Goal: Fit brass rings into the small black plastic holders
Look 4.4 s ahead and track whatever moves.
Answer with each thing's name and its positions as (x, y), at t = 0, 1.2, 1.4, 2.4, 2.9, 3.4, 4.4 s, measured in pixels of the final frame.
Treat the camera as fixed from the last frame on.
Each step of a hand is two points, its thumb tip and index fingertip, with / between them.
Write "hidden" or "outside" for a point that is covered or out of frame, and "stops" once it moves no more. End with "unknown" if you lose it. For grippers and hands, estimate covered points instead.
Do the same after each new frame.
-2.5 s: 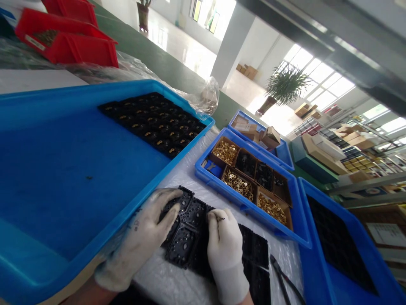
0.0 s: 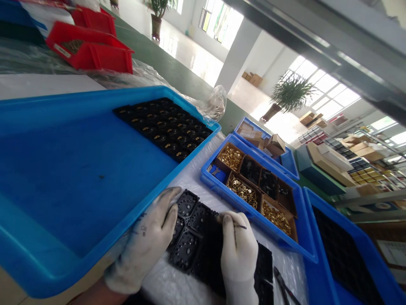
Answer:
small thin-handled brush: (232, 223) (215, 216) (210, 214) (203, 217) (211, 209) (219, 226) (202, 246)
left hand: (176, 205)/(183, 188) (171, 211)/(181, 193) (169, 210)/(182, 193) (168, 211)/(181, 191) (170, 211)/(184, 193) (170, 212)/(183, 192) (172, 211)/(180, 196)
right hand: (228, 216)/(219, 218) (210, 209)/(201, 212) (207, 209)/(199, 214) (202, 214)/(194, 219) (211, 206)/(203, 212) (214, 220)/(204, 223) (200, 243)/(190, 248)

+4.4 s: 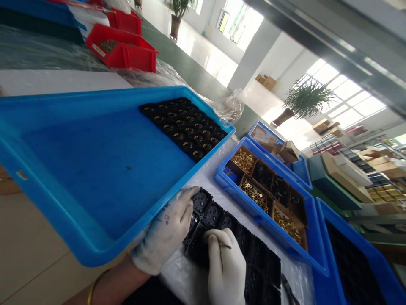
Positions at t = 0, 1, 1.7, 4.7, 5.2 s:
small thin-handled brush: (218, 243) (210, 246) (214, 244) hidden hidden
left hand: (190, 207)/(197, 193) (187, 206)/(196, 194) (191, 203)/(191, 191) (181, 202)/(183, 182) unknown
right hand: (217, 240)/(206, 243) (221, 253)/(208, 243) (217, 248)/(213, 250) (207, 200)/(211, 201) (209, 201)/(211, 205)

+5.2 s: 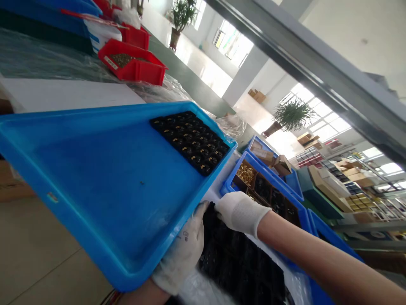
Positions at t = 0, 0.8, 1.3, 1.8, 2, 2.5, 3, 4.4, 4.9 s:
small thin-handled brush: hidden (230, 211) (226, 211) (223, 210) (221, 211) (220, 210) (224, 215) (216, 238) (247, 254)
right hand: (221, 215)/(222, 218) (230, 207)/(222, 208) (226, 207)/(219, 210) (224, 207)/(216, 211) (223, 209)/(214, 211) (221, 209)/(213, 213) (222, 213)/(213, 214) (215, 237)/(204, 239) (246, 251)/(236, 249)

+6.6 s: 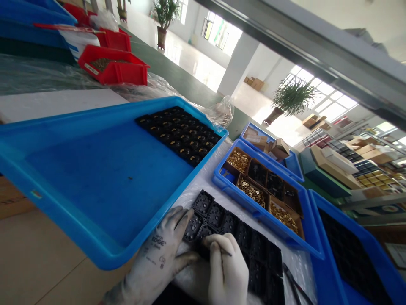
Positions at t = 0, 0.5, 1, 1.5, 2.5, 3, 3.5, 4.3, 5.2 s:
small thin-handled brush: (218, 248) (212, 237) (262, 263) (262, 275) (223, 215) hidden hidden hidden hidden
left hand: (195, 251)/(192, 212) (191, 249)/(192, 212) (198, 250)/(191, 212) (200, 244)/(195, 206) (193, 210)/(201, 191) (191, 210)/(200, 191) (193, 209)/(201, 195) stops
right hand: (215, 244)/(203, 245) (214, 235)/(204, 238) (261, 260)/(249, 254) (257, 266)/(243, 270) (223, 214)/(219, 219) (217, 216)/(222, 221) unknown

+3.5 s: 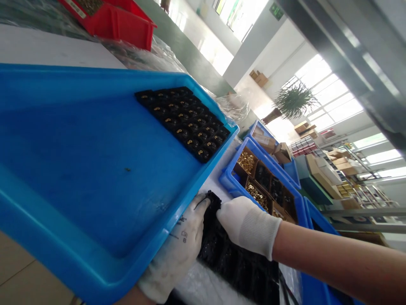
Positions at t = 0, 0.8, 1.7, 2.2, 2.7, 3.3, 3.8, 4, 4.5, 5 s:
small thin-handled brush: hidden hidden hidden hidden hidden hidden (271, 215) (284, 231) (243, 231) (242, 230)

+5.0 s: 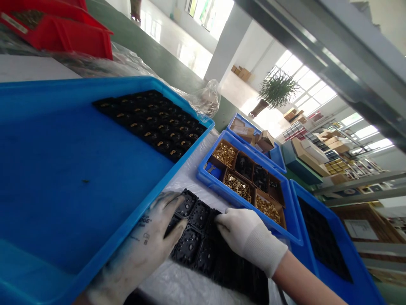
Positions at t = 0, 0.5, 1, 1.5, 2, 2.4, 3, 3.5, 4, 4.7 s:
right hand: (221, 223)/(223, 231) (220, 223)/(223, 230) (214, 237)/(219, 227) (215, 238)/(220, 227) (224, 232)/(228, 223) (221, 235)/(226, 226) (217, 235)/(223, 226) (216, 236)/(221, 226) (210, 240)/(215, 228) unknown

